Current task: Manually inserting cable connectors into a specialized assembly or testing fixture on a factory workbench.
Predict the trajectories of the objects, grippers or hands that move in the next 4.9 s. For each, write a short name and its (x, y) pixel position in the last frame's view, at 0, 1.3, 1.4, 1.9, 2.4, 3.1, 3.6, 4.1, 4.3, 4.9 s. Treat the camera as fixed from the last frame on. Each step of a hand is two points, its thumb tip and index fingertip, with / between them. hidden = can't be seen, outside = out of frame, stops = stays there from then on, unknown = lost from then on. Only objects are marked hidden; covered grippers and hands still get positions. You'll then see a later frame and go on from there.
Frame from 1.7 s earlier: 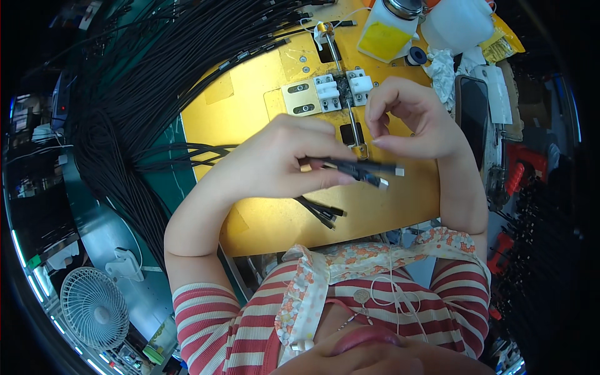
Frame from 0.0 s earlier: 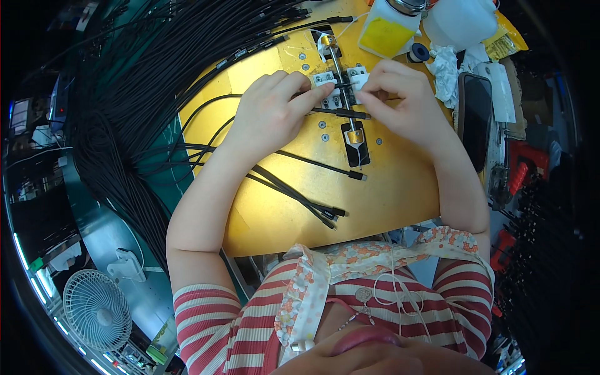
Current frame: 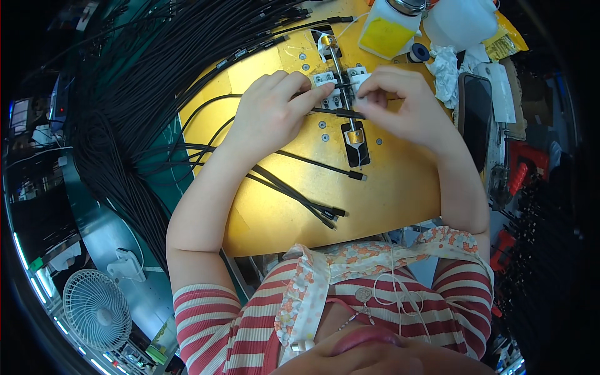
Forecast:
bunch of black USB cables: (323, 109) (309, 109) (309, 110) (309, 109) (303, 109) (289, 201) stops
bunch of black USB cables: (242, 55) (242, 55) (242, 55) (242, 55) (242, 55) (233, 58) (255, 63) (318, 115) (314, 117) (313, 115)
left hand: (307, 105)/(329, 89) (292, 103)/(328, 83) (302, 107)/(331, 84) (297, 108)/(331, 85) (289, 103)/(323, 83) (215, 84)/(209, 67) (254, 78)/(250, 58) (311, 105)/(334, 78) (306, 105)/(336, 84) (305, 108)/(333, 85)
right hand: (365, 103)/(370, 96) (353, 86)/(354, 80) (355, 85)/(356, 79) (364, 96)/(363, 88) (362, 97)/(361, 93) (366, 85)/(368, 82) (367, 86)/(368, 81) (365, 101)/(365, 92) (362, 86)/(362, 80) (366, 91)/(365, 85)

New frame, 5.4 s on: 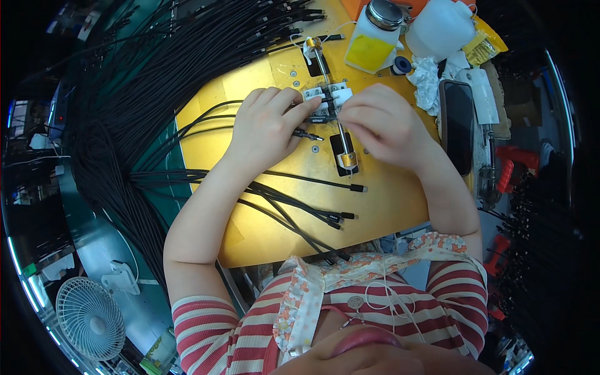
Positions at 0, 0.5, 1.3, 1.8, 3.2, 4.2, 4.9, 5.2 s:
bunch of black USB cables: (302, 128) (299, 129) (304, 113) (307, 113) (313, 140) (323, 152) (322, 123) (324, 101)
left hand: (295, 124)/(318, 102) (303, 139)/(318, 115) (293, 124)/(312, 103) (301, 121)/(310, 98) (324, 143)/(324, 134) (320, 160)/(316, 153) (312, 131)/(316, 118) (301, 121)/(320, 104)
right hand: (348, 127)/(346, 120) (349, 116)/(350, 110) (342, 98)/(342, 93) (345, 103)/(346, 96) (351, 148)/(359, 137) (328, 163)/(338, 148) (346, 124)/(344, 114) (346, 99)/(345, 92)

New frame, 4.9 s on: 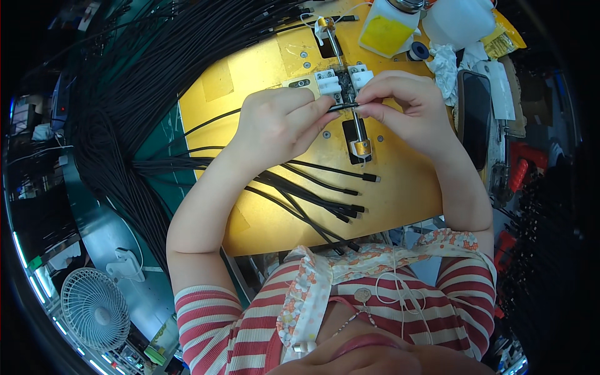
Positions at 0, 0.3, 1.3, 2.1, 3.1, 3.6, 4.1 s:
bunch of black USB cables: (337, 108) (339, 84) (337, 84) (287, 205) stops
left hand: (325, 116)/(330, 101) (313, 105)/(334, 88) (300, 105)/(327, 84) (263, 109)/(267, 91) (299, 103)/(306, 90) (306, 118)/(328, 92) (296, 109)/(329, 85)
right hand: (362, 110)/(360, 99) (362, 83)/(361, 76) (363, 93)/(356, 83) (364, 85)/(361, 77) (358, 128)/(351, 95) (365, 111)/(360, 101) (361, 82)/(359, 77)

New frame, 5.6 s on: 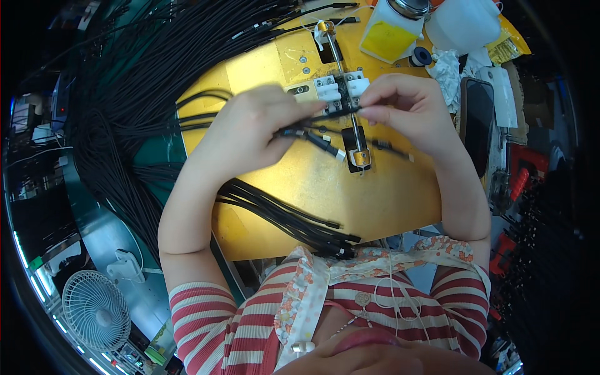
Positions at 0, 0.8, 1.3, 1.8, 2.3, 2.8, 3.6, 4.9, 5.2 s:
bunch of black USB cables: (300, 127) (307, 119) (307, 116) (302, 120) (306, 134) (304, 126) (310, 123) (327, 151) (327, 129)
left hand: (288, 128)/(322, 98) (298, 113)/(327, 94) (293, 116)/(327, 92) (288, 124)/(319, 95) (318, 135)/(322, 119) (306, 118)/(334, 95) (307, 117)/(329, 94) (312, 155)/(310, 142) (301, 128)/(341, 95)
right hand: (364, 107)/(359, 98) (362, 92)/(362, 88) (379, 117)/(384, 106) (398, 91)/(396, 78) (354, 128)/(355, 120) (364, 101)/(358, 93) (366, 101)/(360, 91) (353, 152)/(346, 148) (371, 103)/(364, 95)

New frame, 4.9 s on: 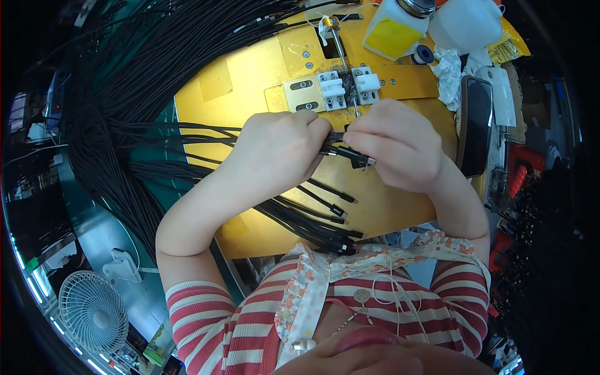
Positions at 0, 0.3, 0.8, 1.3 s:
bunch of black USB cables: (332, 145) (332, 123) (319, 117) (316, 117)
left hand: (316, 150)/(314, 136) (305, 122)/(347, 89) (296, 110)/(336, 86) (298, 112)/(336, 88)
right hand: (359, 146)/(353, 141) (376, 98)/(370, 90) (364, 89)/(363, 82) (361, 117)/(360, 105)

